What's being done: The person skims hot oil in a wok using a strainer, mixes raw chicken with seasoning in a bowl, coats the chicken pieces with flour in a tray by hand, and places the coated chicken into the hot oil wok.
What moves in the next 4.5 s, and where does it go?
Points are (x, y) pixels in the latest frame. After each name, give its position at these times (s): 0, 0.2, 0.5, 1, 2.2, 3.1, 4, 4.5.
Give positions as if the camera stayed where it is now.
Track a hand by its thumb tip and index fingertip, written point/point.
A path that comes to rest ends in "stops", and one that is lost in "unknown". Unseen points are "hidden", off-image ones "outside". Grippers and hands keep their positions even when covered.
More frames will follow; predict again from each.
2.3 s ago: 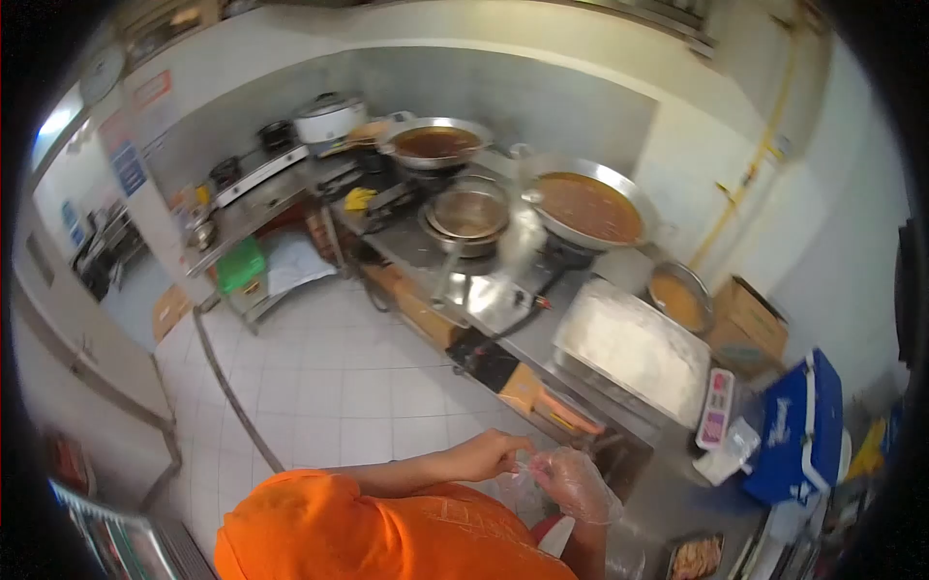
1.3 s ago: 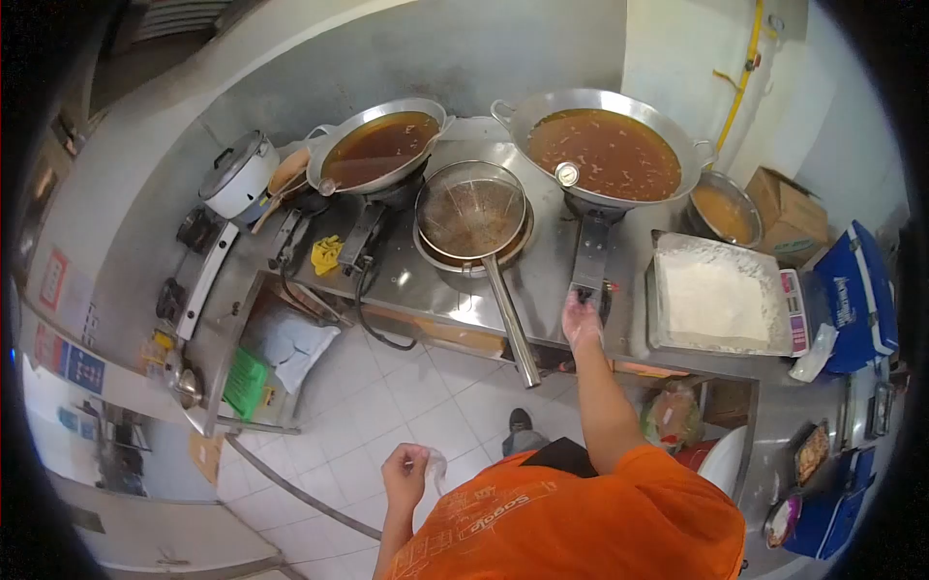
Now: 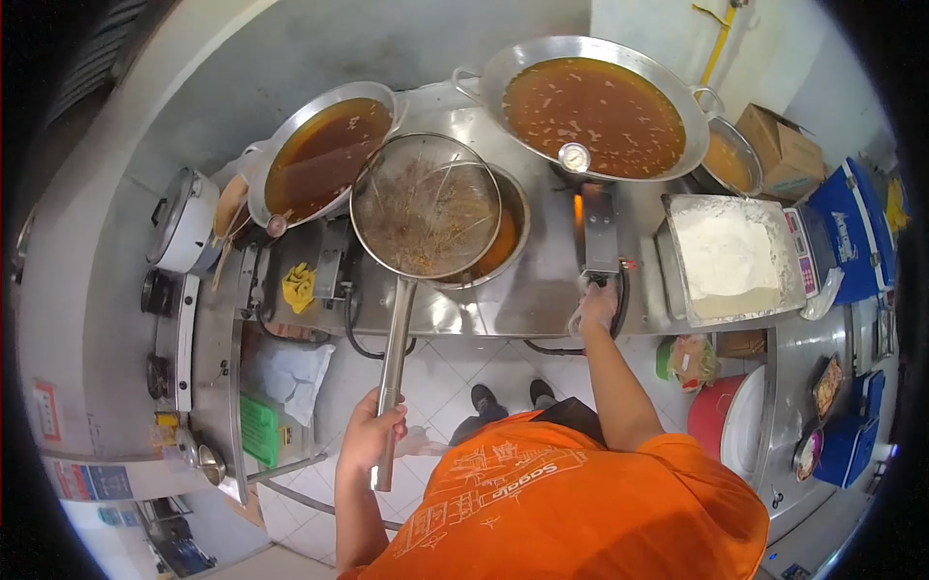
large mesh strainer with long steel handle: (427, 207) (412, 196) (415, 193) (413, 178) (470, 180) stops
small mesh skimmer: hidden (448, 215) (468, 231) (404, 235) (545, 97) (457, 114) (650, 74) (625, 114)
clear plastic glove: (418, 442) hidden hidden hidden (463, 356) (405, 411) (409, 451) (421, 439)
left hand: (403, 408)/(403, 404) (390, 413)/(384, 407) (375, 394)/(367, 386) (342, 375)/(336, 363) (441, 313)/(444, 312) (375, 393)/(370, 369) (382, 431)/(390, 448) (393, 422)/(401, 435)
right hand: (591, 283)/(587, 289) (499, 288)/(497, 301) (508, 311)/(505, 312) (546, 324)/(522, 291) (612, 143)/(597, 140) (580, 179)/(554, 156) (702, 137)/(704, 134) (656, 172)/(654, 173)

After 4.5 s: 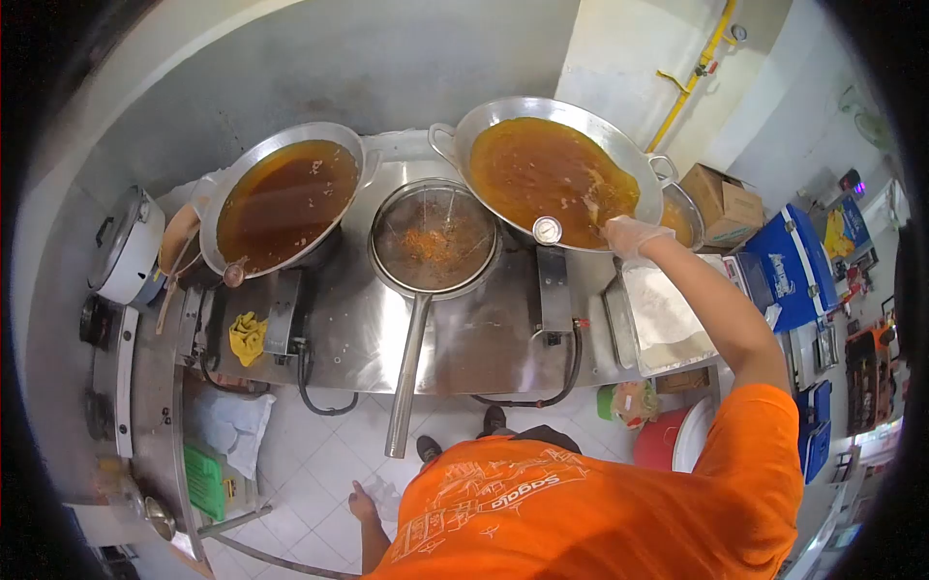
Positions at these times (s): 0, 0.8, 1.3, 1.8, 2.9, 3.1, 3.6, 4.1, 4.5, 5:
small mesh skimmer: (592, 186) (495, 168) (431, 218) (542, 113) (502, 173) (494, 162) (434, 212) (450, 236) (442, 238) (442, 238)
clear plastic glove: (383, 496) (385, 501) (370, 505) (357, 494) (391, 493) (373, 481) (304, 403) (294, 393) (310, 389) (299, 398)
left hand: (354, 481)/(362, 493) (367, 484)/(362, 487) (364, 502)/(361, 505) (358, 495)/(353, 498) (378, 487)/(377, 492) (345, 476)/(348, 474) (280, 363)/(289, 371) (272, 354)/(285, 356) stops
right hand: (618, 242)/(615, 243) (597, 236)/(585, 218) (532, 306)/(508, 275) (607, 198)/(601, 190) (590, 229)/(575, 219) (597, 222)/(581, 208) (527, 313)/(504, 275) (481, 325)/(479, 302) (555, 342)/(540, 340) (549, 322)/(528, 333)

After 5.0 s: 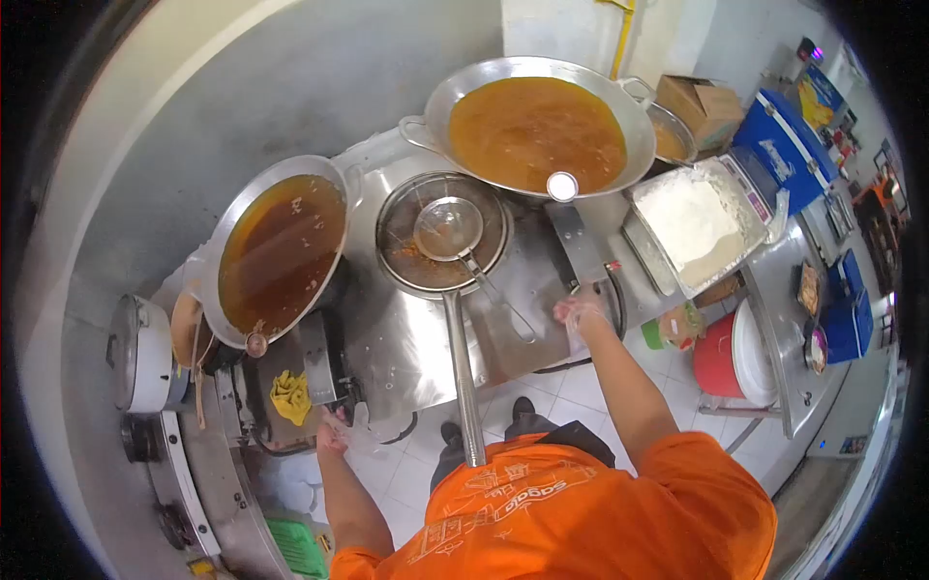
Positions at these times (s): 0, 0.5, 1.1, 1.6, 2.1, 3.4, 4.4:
small mesh skimmer: (449, 229) (442, 213) (317, 168) (301, 216) (241, 271) (442, 182) hidden
tan round frying pan: (190, 329) (190, 329) (190, 329) (190, 329) (190, 329) (300, 503) (426, 475)
slotted spatula: (197, 348) (197, 348) (197, 348) (197, 348) (197, 348) (307, 508) (436, 478)
clear plastic glove: (363, 436) (356, 427) (355, 427) (360, 446) (231, 457) hidden hidden
left hand: (319, 406)/(331, 405) (330, 410)/(335, 408) (338, 407)/(335, 410) (328, 407)/(342, 416) (184, 425)/(189, 432) (355, 563)/(367, 572) (461, 521)/(464, 527)
right hand: (582, 275)/(565, 293) (525, 311)/(504, 280) (347, 224)/(346, 211) (298, 272)/(304, 267) (264, 306)/(261, 297) (527, 267)/(502, 250) (570, 388)/(564, 389)

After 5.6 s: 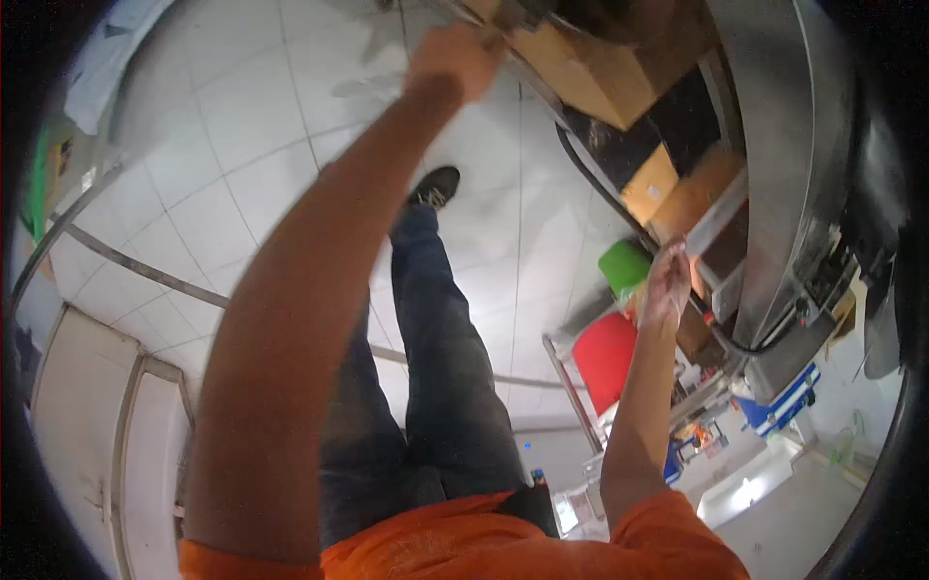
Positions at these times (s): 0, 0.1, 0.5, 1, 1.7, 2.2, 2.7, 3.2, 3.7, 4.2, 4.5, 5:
tan round frying pan: (610, 14) outside outside outside outside hidden hidden hidden hidden hidden hidden hidden
flat grey rectangular tray: (720, 215) (719, 202) outside hidden hidden hidden hidden hidden hidden hidden hidden hidden
left hand: (504, 44)/(472, 47) (520, 44)/(488, 43) (360, 133)/(343, 135) (251, 406)/(230, 393) unknown
right hand: (683, 251)/(677, 235) (677, 245)/(675, 229) (642, 133)/(634, 114) (561, 268)/(560, 248) unknown

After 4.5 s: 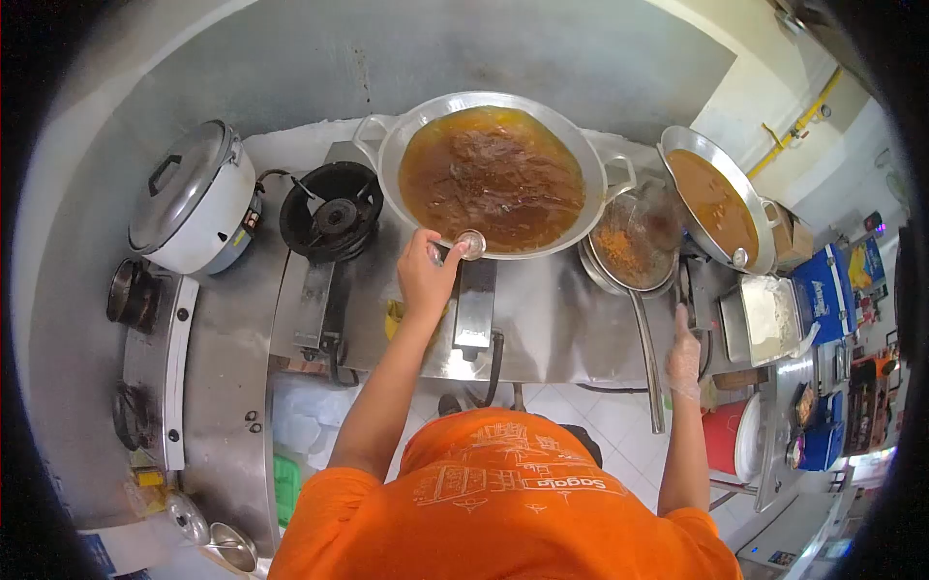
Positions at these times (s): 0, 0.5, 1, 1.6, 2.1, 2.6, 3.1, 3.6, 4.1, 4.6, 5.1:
small mesh skimmer: (660, 217) (673, 149) (530, 156) (434, 174) (540, 112) (534, 184) (445, 173) (678, 158) (631, 229) stops
clear plastic glove: hidden (382, 287) (405, 370) (391, 419) (385, 443) (388, 481) (393, 478) (410, 470) (420, 548) outside hidden
left hand: (460, 246)/(436, 244) (474, 257)/(437, 230) (412, 365)/(395, 357) (372, 480)/(362, 467) (378, 431)/(368, 434) (378, 457)/(372, 467) (380, 452)/(375, 454) (399, 459)/(392, 462) (405, 542)/(402, 546) outside outside
right hand: (681, 341)/(684, 305) (684, 286)/(690, 256) (559, 226)/(560, 227) (528, 231)/(516, 215) (606, 201)/(595, 182) (538, 230)/(525, 223) (540, 233)/(531, 217) (703, 300)/(708, 276) (670, 312)/(667, 311) (371, 481)/(371, 475) (161, 454)/(167, 445)

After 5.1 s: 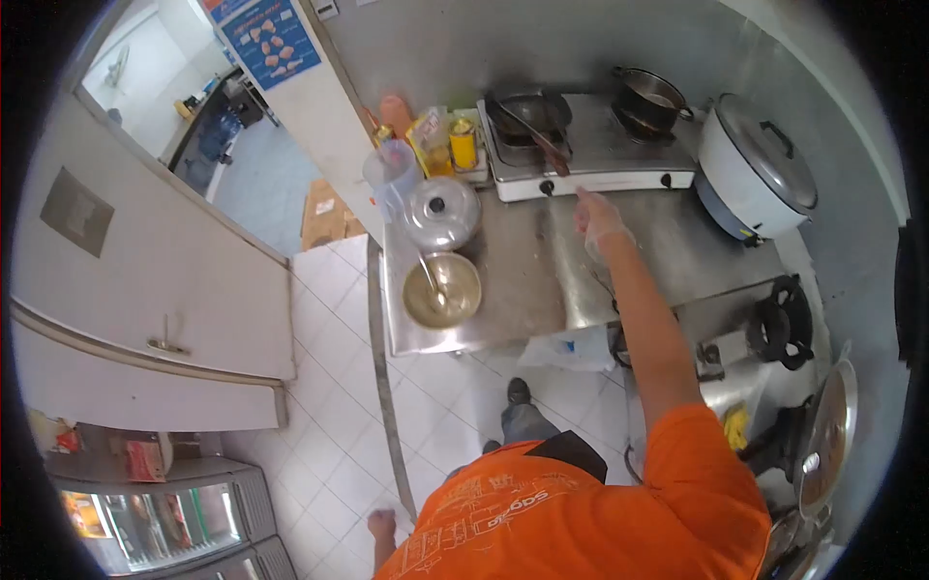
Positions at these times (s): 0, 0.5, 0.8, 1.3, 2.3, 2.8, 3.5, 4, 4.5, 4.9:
black square pan: (528, 115) (532, 113) (559, 155) (605, 416) (684, 424) hidden hidden hidden hidden hidden
metal tongs: (537, 135) (538, 133) (570, 204) (592, 458) (679, 432) (675, 441) hidden hidden hidden hidden
clear plastic glove: hidden hidden hidden (366, 490) (430, 505) (476, 496) outside outside outside outside
left hand: (392, 510)/(387, 515) (403, 518)/(404, 523) (383, 495)/(383, 503) (361, 471)/(357, 472) (426, 503)/(425, 499) (469, 496)/(463, 496) outside outside outside outside
right hand: (578, 198)/(579, 201) (545, 161)/(540, 164) (577, 249)/(570, 249) (571, 510)/(568, 500) (672, 442)/(670, 440) (653, 456)/(652, 452) outside outside outside outside

